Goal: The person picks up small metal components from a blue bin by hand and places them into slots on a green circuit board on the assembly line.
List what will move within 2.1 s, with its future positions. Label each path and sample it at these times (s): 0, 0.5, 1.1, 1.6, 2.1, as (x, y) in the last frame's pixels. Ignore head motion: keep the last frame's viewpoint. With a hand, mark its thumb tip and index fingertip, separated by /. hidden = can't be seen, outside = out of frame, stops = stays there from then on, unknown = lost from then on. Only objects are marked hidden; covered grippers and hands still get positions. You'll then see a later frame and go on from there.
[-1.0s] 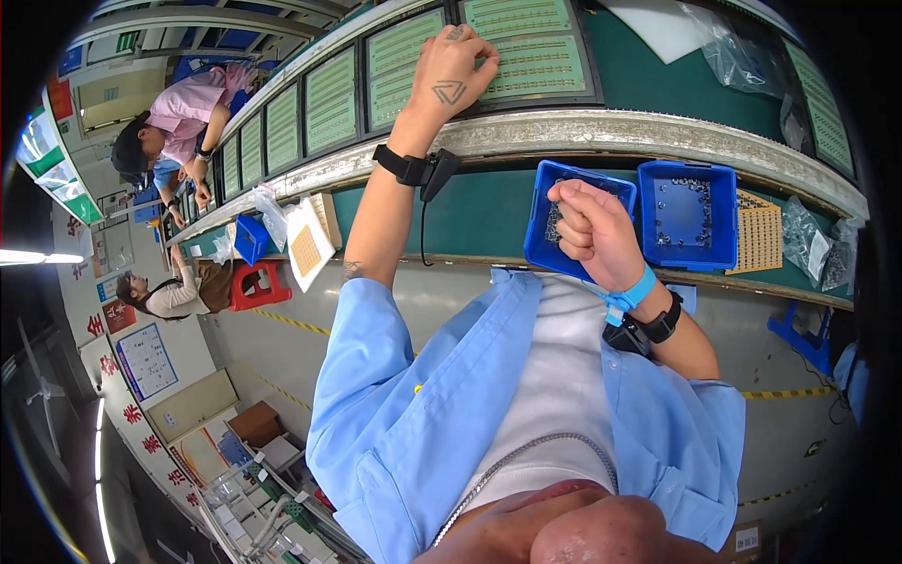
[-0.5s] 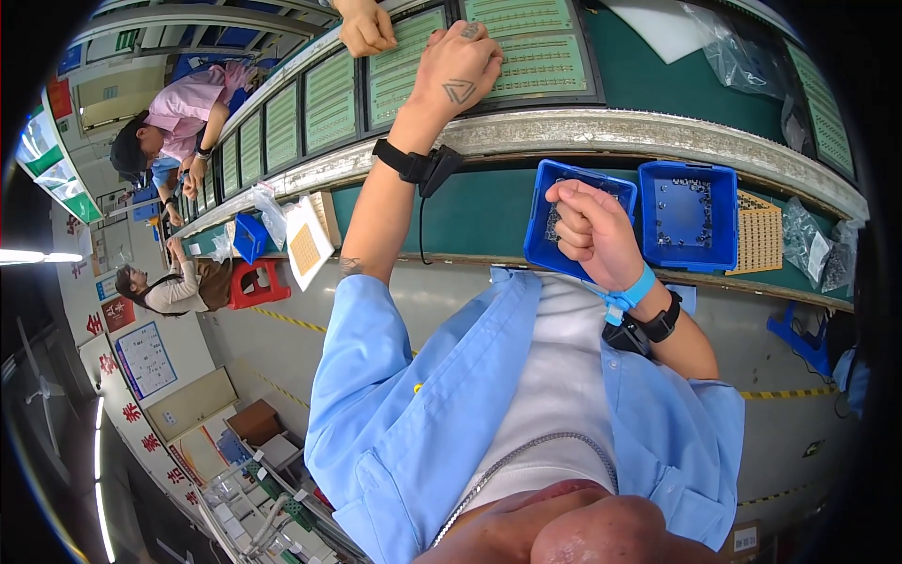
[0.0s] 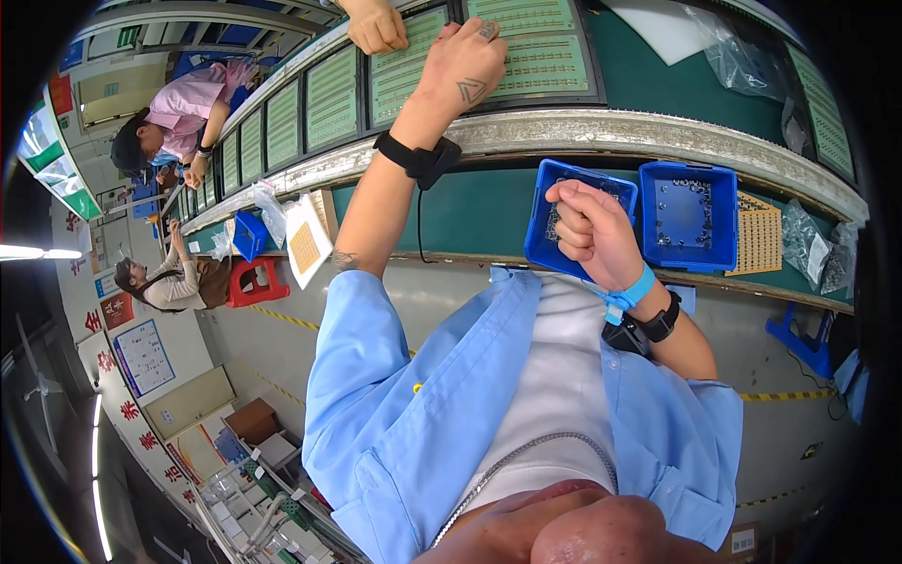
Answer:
left hand: (498, 57)/(494, 54) (508, 70)/(509, 61) (550, 185)/(554, 173) (531, 173)/(532, 163) (517, 161)/(523, 157)
right hand: (565, 189)/(550, 198) (588, 169)/(555, 175) (617, 142)/(543, 132) (551, 168)/(538, 174) (551, 175)/(537, 184)

